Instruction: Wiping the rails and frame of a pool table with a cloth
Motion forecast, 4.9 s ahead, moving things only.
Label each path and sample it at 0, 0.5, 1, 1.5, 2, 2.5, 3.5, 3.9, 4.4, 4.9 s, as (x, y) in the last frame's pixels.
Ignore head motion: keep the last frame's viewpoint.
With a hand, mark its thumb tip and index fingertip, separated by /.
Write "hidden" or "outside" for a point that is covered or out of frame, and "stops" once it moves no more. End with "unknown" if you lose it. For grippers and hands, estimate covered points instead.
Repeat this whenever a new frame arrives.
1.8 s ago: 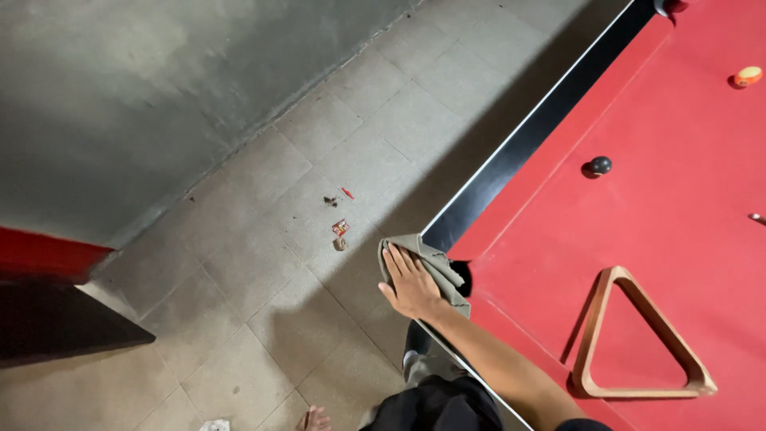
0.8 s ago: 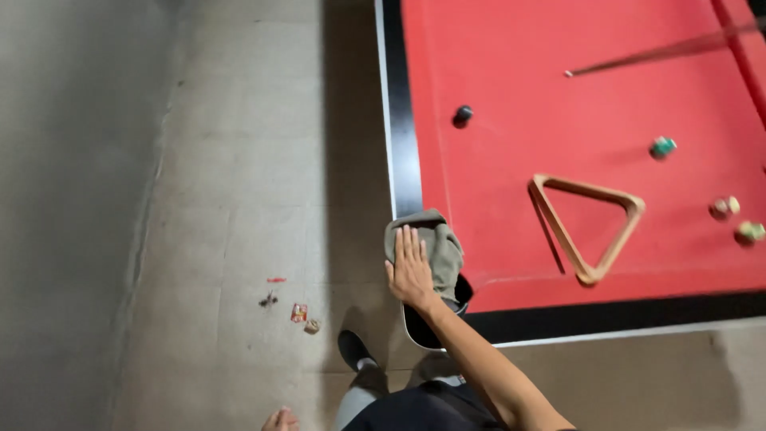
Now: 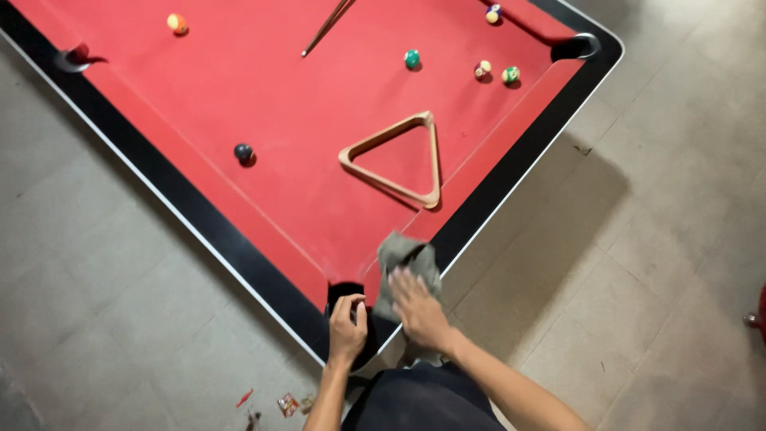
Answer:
grey-green cleaning cloth: (407, 273) (486, 183) (423, 257) (364, 299) (290, 324) (245, 288) (202, 220) (248, 259) (271, 283) (202, 218)
left hand: (360, 304)/(364, 297) (356, 292)/(355, 291) (354, 286)/(354, 285) (289, 355)/(294, 350) outside outside unknown
right hand: (394, 307)/(389, 279) (461, 209)/(471, 183) (425, 297)/(408, 291) (362, 282)/(356, 269) (299, 350)/(277, 323) (260, 332)/(240, 294) (210, 253)/(190, 223) (245, 294)/(238, 264) (253, 291)/(269, 267) (186, 228)/(198, 206)

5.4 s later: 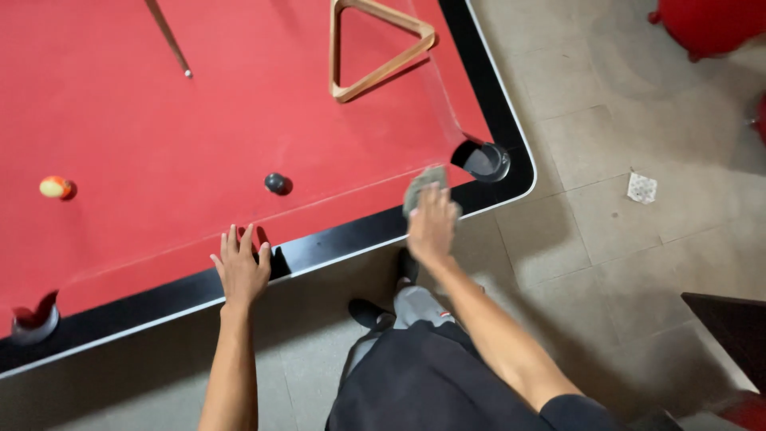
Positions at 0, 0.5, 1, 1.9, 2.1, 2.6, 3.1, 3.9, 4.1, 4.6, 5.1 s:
grey-green cleaning cloth: (426, 194) (433, 203) (424, 194) (442, 192) (437, 192) (331, 239) (410, 202) (259, 262) (253, 250) (252, 273) (132, 317)
left hand: (269, 245)/(252, 227) (281, 231)/(258, 219) (288, 231)/(264, 218) (288, 232)/(264, 217) (281, 235)/(260, 219) (279, 235)/(258, 221) (274, 235)/(256, 222) (262, 385)/(268, 378) (262, 372)/(269, 367) (262, 371)/(268, 366) outside/(265, 424)
right hand: (417, 214)/(426, 189) (434, 223)/(432, 199) (418, 211)/(414, 185) (442, 210)/(442, 188) (437, 208)/(425, 185) (342, 253)/(323, 236) (416, 219)/(400, 198) (272, 269)/(239, 266) (265, 256)/(238, 245) (270, 280)/(242, 274) (148, 324)/(113, 317)

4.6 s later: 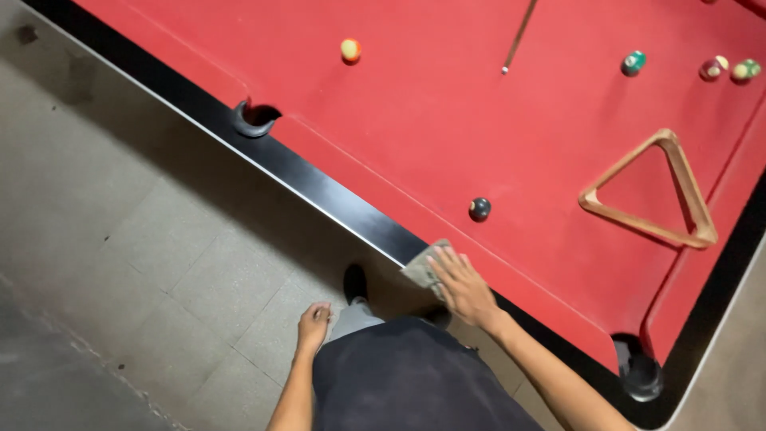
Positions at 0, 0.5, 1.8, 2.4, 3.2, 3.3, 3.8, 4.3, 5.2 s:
grey-green cleaning cloth: (431, 266) (327, 199) (615, 363) (623, 372) (569, 343) (533, 321) (325, 201) (261, 156) (215, 114)
left hand: (326, 306)/(330, 306) (275, 339)/(282, 336) (476, 259)/(468, 216) (483, 261)/(472, 224) (455, 245)/(461, 217) (438, 232)/(447, 210) (213, 221)/(219, 209) (196, 293)/(204, 286) (182, 167)/(193, 163)
right hand: (434, 284)/(426, 259) (329, 214)/(319, 186) (603, 367)/(626, 350) (606, 384)/(629, 367) (547, 351)/(571, 332) (514, 332)/(535, 312) (317, 222)/(312, 195) (265, 192)/(250, 151) (216, 114)/(228, 120)

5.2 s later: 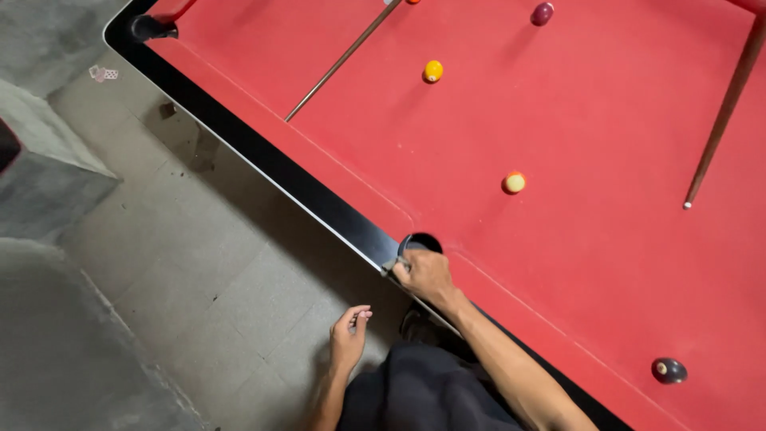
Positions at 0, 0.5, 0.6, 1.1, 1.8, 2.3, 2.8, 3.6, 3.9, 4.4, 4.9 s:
grey-green cleaning cloth: (400, 266) (411, 270) (415, 270) (465, 288) (528, 334) (495, 330) (579, 375) outside outside outside outside
left hand: (362, 313)/(369, 307) (375, 248)/(383, 246) (392, 234)/(399, 232) (449, 241)/(438, 242) (449, 245)/(435, 247) stops
right hand: (401, 266)/(411, 272) (411, 270)/(426, 273) (413, 272)/(427, 273) (464, 312)/(464, 290) (506, 340)/(523, 330) (481, 347)/(493, 335) (552, 385)/(579, 383) outside outside outside outside

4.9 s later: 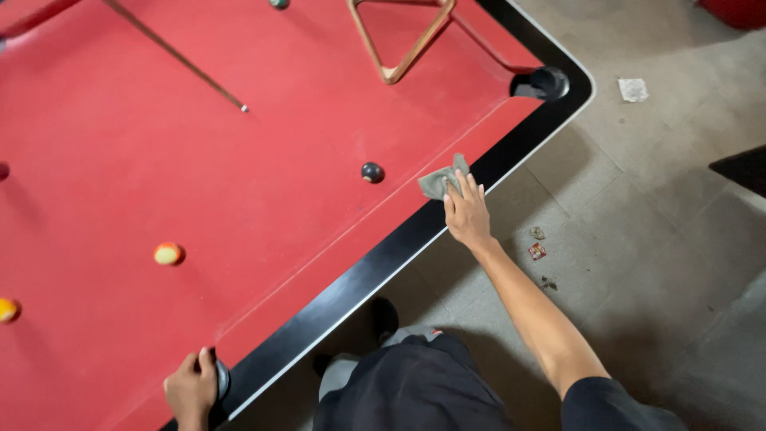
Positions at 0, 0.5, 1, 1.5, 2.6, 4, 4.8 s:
grey-green cleaning cloth: (446, 180) (341, 278) (232, 396) outside outside outside outside
left hand: (204, 349)/(205, 367) (203, 351)/(208, 364) outside outside outside outside outside
right hand: (446, 197)/(446, 182) (350, 299)/(339, 285) (253, 414)/(232, 407) outside outside outside outside

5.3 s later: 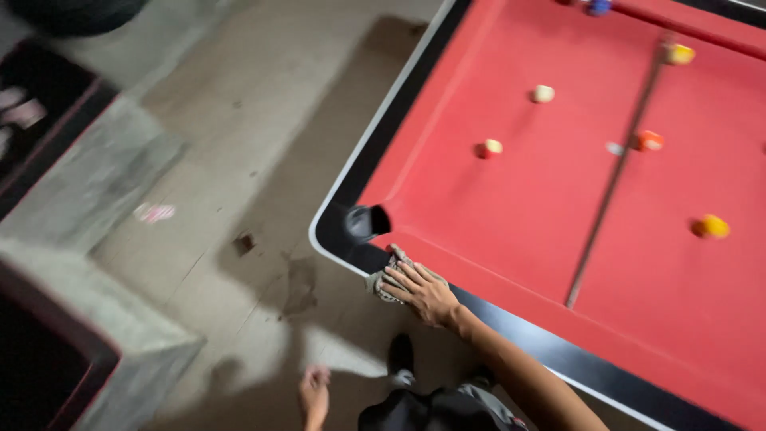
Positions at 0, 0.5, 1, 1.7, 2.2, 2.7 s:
grey-green cleaning cloth: (395, 278) (543, 324) (507, 319) (666, 382) (511, 322) (697, 399)
left hand: (320, 363)/(324, 362) (431, 241)/(434, 241) (458, 254)/(456, 244) (459, 252)/(456, 244) (456, 254)/(454, 243) (466, 247)/(453, 243)
right hand: (413, 305)/(383, 282) (518, 342)/(535, 317) (479, 330)/(496, 305) (620, 376)/(664, 370) (487, 339)/(506, 315) (654, 386)/(691, 387)

